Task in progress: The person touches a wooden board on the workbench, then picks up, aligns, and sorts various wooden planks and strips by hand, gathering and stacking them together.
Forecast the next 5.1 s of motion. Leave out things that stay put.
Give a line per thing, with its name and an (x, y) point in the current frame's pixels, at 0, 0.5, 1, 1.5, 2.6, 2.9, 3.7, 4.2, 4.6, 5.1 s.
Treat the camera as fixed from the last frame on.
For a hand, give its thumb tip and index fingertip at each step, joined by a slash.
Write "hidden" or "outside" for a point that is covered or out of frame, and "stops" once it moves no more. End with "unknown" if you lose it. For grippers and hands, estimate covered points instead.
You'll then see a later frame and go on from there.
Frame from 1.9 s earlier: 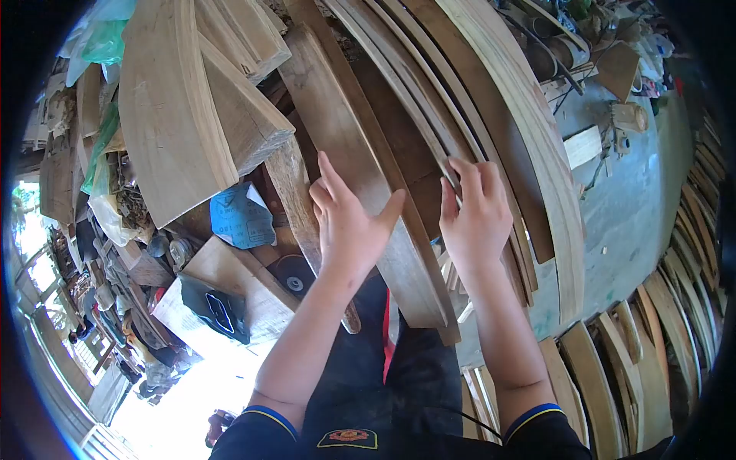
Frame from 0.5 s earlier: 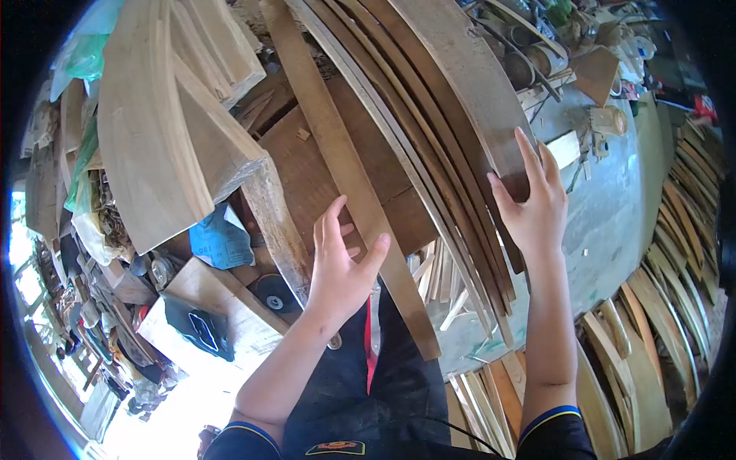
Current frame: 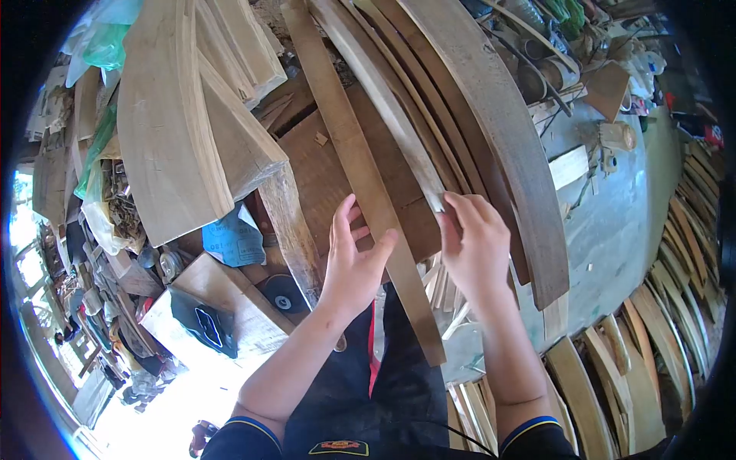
narrow tan wooden plank: (363, 178) (363, 178) (363, 178) (363, 178) (398, 164) (403, 162) (384, 233) stops
long grey curved plank: (416, 155) (418, 144) (523, 139) (503, 110) (518, 146) stops
left hand: (392, 233)/(352, 195) (389, 233)/(352, 197) (399, 233)/(362, 191) (447, 206)/(416, 174) (425, 203)/(383, 185) (434, 199)/(401, 181) (330, 293)/(313, 266) (402, 280)/(389, 226) (388, 268)/(389, 225) (366, 256)/(360, 226)
right hand: (446, 216)/(449, 196) (471, 220)/(475, 205) (540, 179)/(549, 147) (512, 187)/(521, 142) (456, 226)/(480, 182) (456, 232)/(470, 188) (435, 253)/(462, 213) (396, 366)/(400, 349) (412, 351)/(413, 345) (423, 303)/(440, 303)

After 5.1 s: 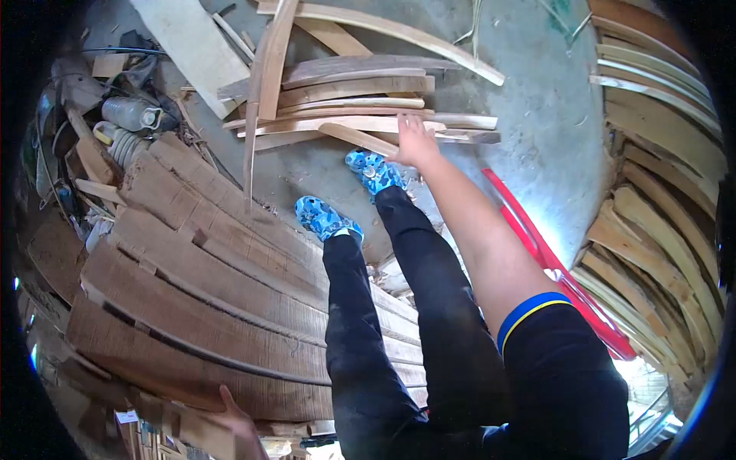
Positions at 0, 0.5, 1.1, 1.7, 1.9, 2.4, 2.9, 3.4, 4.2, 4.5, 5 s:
short pale wooden slat: (366, 141) (366, 141) (370, 137) (369, 141) (386, 149) (516, 212) hidden hidden hidden hidden hidden
long pale curved strip: (357, 123) (357, 123) (352, 133) (345, 137) (360, 144) (473, 306) hidden hidden hidden outside outside
long dark curved strip: (460, 121) (460, 121) (446, 139) (446, 148) (456, 157) (605, 108) hidden hidden hidden outside outside
left hand: (228, 389)/(207, 392) (214, 389)/(187, 395) (215, 389)/(186, 400) (213, 389)/(183, 396) (212, 389)/(182, 398) (216, 389)/(182, 411) outside unknown
right hand: (391, 159)/(401, 117) (402, 158)/(405, 122) (394, 152)/(396, 125) (393, 157)/(396, 138) (404, 166)/(406, 145) (525, 242)/(529, 210) unknown

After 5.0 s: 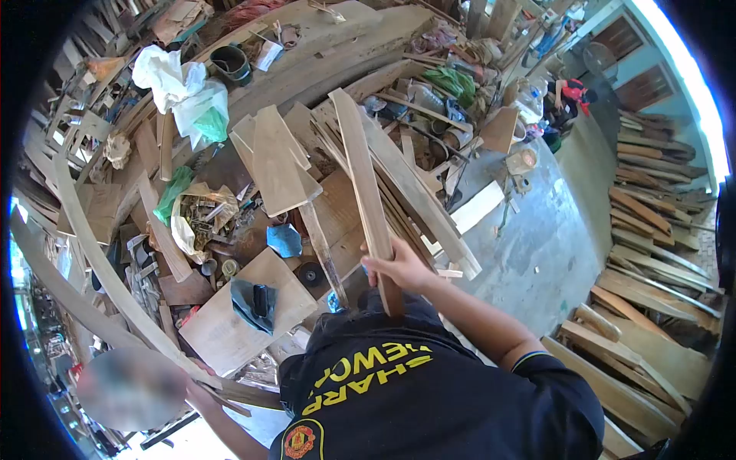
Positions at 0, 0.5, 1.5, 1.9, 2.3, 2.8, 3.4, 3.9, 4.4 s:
short pale wooden slat: (368, 201) (377, 203) (358, 192) stops
long pale curved strip: (109, 282) (91, 288) (129, 354) (127, 305) (316, 199) (352, 182) (343, 188) (346, 189) (354, 197)
long dark curved strip: (75, 301) (54, 316) (100, 385) (94, 357) (260, 189) (196, 239) (230, 271) (218, 260) (262, 240)
left hand: (170, 365)/(183, 358) (177, 387)/(190, 379) (225, 428)/(228, 416) (225, 403)/(224, 392) (290, 337)/(282, 341) (245, 351)/(253, 359) (271, 380)/(273, 390) (264, 372)/(268, 380) (274, 347)/(273, 356)
right hand: (365, 260)/(366, 247) (397, 235)/(397, 206) (368, 219)/(376, 220) (318, 239)/(316, 242) (310, 268)/(288, 244) (353, 202)/(362, 198) (352, 201)/(353, 204) (355, 207)/(357, 210) (334, 269)/(330, 266)

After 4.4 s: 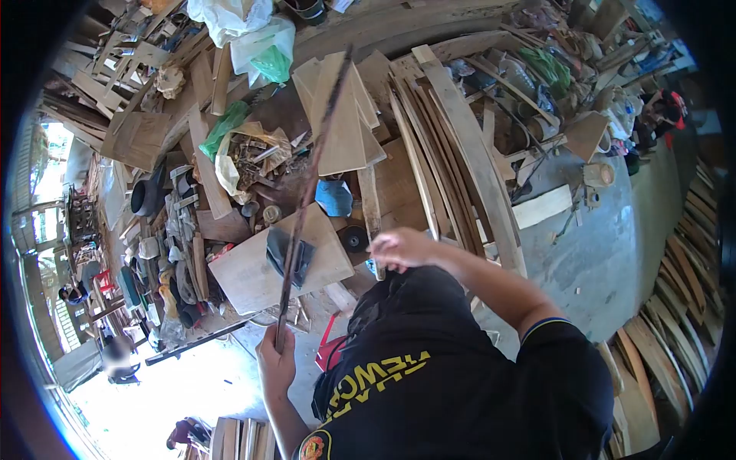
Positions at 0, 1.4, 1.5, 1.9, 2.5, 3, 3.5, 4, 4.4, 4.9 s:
long dark curved strip: (304, 207) (406, 159) (409, 161) (411, 172) (413, 182) stops
left hand: (291, 329)/(288, 334) (334, 398)/(343, 407) (338, 390)/(346, 399) (334, 375)/(339, 384) (295, 321)/(288, 327) (363, 328)/(351, 328) (442, 326)/(436, 322) (406, 346)/(404, 343) (423, 343)/(423, 340) (424, 340)/(424, 337)
right hand: (377, 256)/(374, 248) (408, 163)/(411, 156) (409, 171)/(415, 162) (407, 193)/(415, 195) (459, 352)/(463, 351) (447, 362)/(444, 360) (444, 353)/(441, 353) (465, 304)/(467, 303) (457, 303)/(464, 300) (449, 296)/(457, 292)

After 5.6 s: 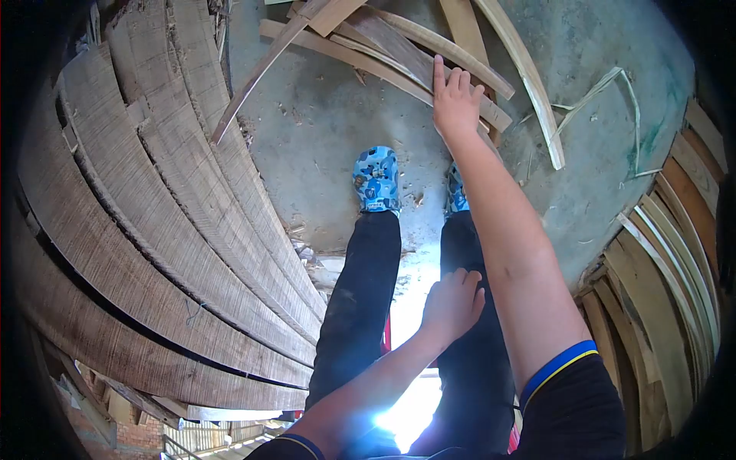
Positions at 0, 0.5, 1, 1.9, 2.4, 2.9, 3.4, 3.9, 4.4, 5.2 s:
greyish-brown wooden slat: (403, 52) (400, 62) (427, 155) hidden hidden outside outside hidden hidden (46, 347)
bundle of wooden strips: (374, 63) (371, 82) (415, 185) hidden hidden outside outside outside outside outside
left hand: (479, 292)/(475, 278) (482, 289)/(478, 277) (455, 243)/(444, 233) unknown
right hand: (447, 92)/(440, 54) (434, 133)/(440, 82) (483, 269)/(478, 206) unknown

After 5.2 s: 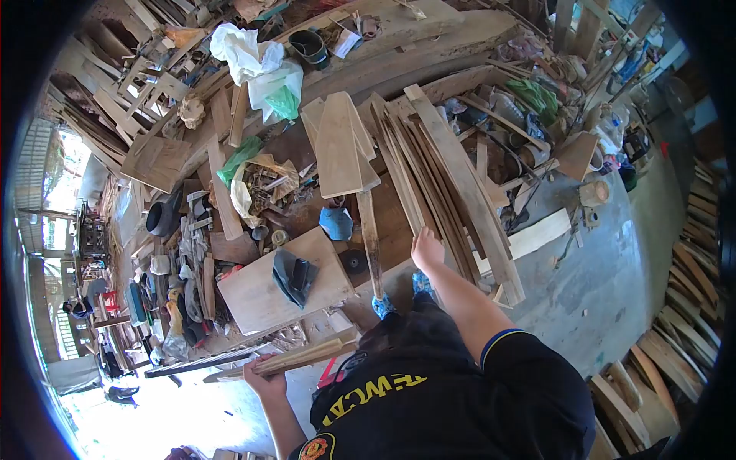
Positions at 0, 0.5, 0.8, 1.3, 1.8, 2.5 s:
bundle of wooden strips: (293, 358) (313, 346) (342, 321) (356, 306) (336, 258) (412, 230)
left hand: (254, 360)/(258, 360) (266, 340)/(270, 338) (298, 305)/(300, 300) (331, 289)/(329, 279) (391, 285)/(391, 278) (304, 283)/(287, 269)
right hand: (415, 237)/(424, 232) (415, 245)/(428, 239) (424, 245)/(425, 249) (654, 274)/(660, 235) (403, 322)/(391, 278) (423, 300)/(429, 266)

